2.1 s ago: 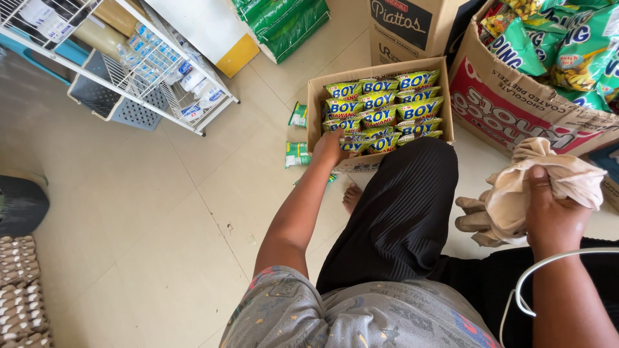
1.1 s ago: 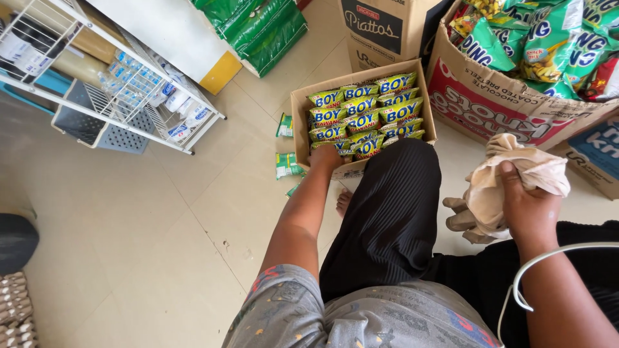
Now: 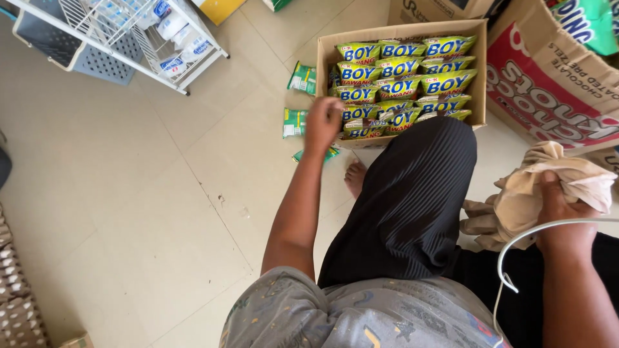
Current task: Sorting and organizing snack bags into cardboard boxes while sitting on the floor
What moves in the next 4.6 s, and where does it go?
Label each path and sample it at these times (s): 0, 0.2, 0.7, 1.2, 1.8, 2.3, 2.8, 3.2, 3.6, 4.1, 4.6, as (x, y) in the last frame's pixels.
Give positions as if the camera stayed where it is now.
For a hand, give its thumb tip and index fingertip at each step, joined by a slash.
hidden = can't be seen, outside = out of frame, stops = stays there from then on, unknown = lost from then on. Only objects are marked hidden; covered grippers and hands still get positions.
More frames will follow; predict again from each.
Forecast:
beige cloth: (537, 193) (528, 190) (519, 184) (527, 187) outside outside outside (554, 191) (567, 197) (538, 200) (537, 204)
green Ding Dong snack bag: (327, 154) (327, 154) (311, 141) (308, 89) outside outside outside outside outside outside outside
left hand: (341, 105)/(339, 102) (283, 134)/(283, 133) (308, 156)/(314, 161) (289, 114)/(277, 110) (606, 173)/(593, 126) (583, 94)/(549, 92) (600, 146)/(582, 140) (538, 90)/(519, 96) (524, 55)/(500, 69) (519, 65)/(515, 73) (532, 68)/(525, 78)
right hand: (549, 177)/(564, 176) (542, 175)/(555, 173) (531, 166)/(544, 164) (552, 165)/(553, 165) (611, 184)/outside outside outside/(583, 169) (590, 159)/(576, 164) (610, 170)/(584, 175) (575, 177)/(550, 178) (574, 178)/(546, 183)

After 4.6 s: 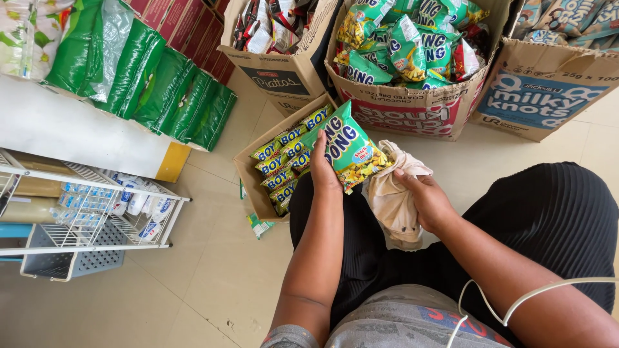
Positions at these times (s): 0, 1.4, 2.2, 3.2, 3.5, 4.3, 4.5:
beige cloth: (397, 196) (398, 197) (413, 174) (420, 142) (411, 172) (459, 156) (450, 160)
green Ding Dong snack bag: (347, 147) (350, 147) (374, 138) (382, 136) (388, 152) stops
left hand: (323, 132)/(333, 133) (327, 127)/(332, 137) (377, 148)/(371, 136) (338, 142)/(374, 130) (374, 143)/(388, 146) (382, 158)/(374, 138) (381, 158)/(374, 138)
right hand: (397, 170)/(395, 180) (395, 173)/(394, 181) (425, 148)/(421, 151) (371, 190)/(382, 177) (371, 194)/(385, 161) (447, 144)/(453, 144) (438, 148)/(443, 150)

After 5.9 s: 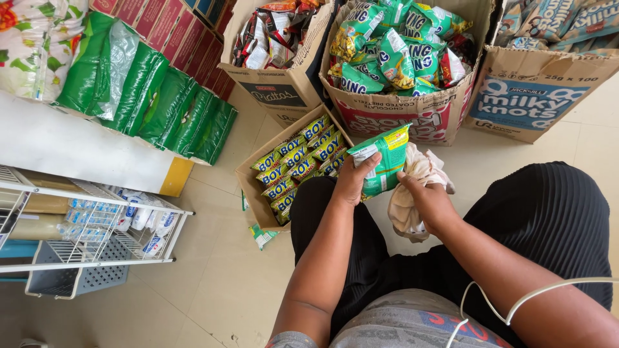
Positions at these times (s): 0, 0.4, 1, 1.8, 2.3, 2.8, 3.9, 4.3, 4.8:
beige cloth: (416, 189) (413, 191) (413, 193) (406, 201) (408, 204) (409, 201) (412, 198) (406, 200) (400, 200)
green Ding Dong snack bag: (383, 159) (385, 159) (386, 159) (231, 200) (236, 193) (246, 205) (247, 185) (252, 186) (256, 185)
left hand: (383, 156)/(378, 152) (385, 157)/(381, 153) (387, 156)/(383, 154) (213, 211)/(233, 207) (232, 196)/(231, 203) (226, 196)/(232, 198) (248, 196)/(234, 177) (257, 207)/(252, 181) (264, 196)/(267, 188)
right hand: (387, 169)/(398, 182) (385, 171)/(398, 179) (383, 170)/(396, 180) (402, 191)/(407, 188) (401, 194)/(409, 194) (400, 193)/(408, 184) (400, 195)/(409, 189) (393, 196)/(402, 191) (387, 198)/(394, 175)

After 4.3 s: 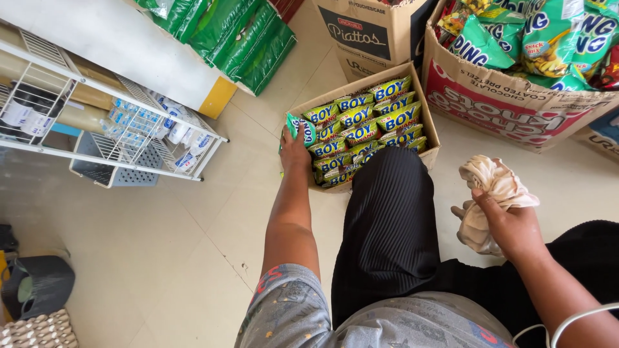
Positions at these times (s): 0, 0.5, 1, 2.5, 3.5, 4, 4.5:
beige cloth: (489, 203) (484, 201) (477, 199) (366, 180) (351, 173) (454, 168) (547, 157)
green Ding Dong snack bag: (284, 180) (284, 180) (284, 180) (291, 184) (317, 239) (290, 146) (471, 120)
left hand: (298, 152)/(301, 124) (310, 144)/(314, 136) (308, 132)/(299, 128) (286, 188)/(274, 179) (320, 223)/(311, 227) (281, 140)/(283, 132) (507, 130)/(499, 118)
right hand: (478, 195)/(486, 191) (472, 195)/(485, 170) (463, 195)/(473, 174) (358, 234)/(356, 195) (341, 232)/(352, 195) (430, 165)/(446, 145) (487, 177)/(483, 162)

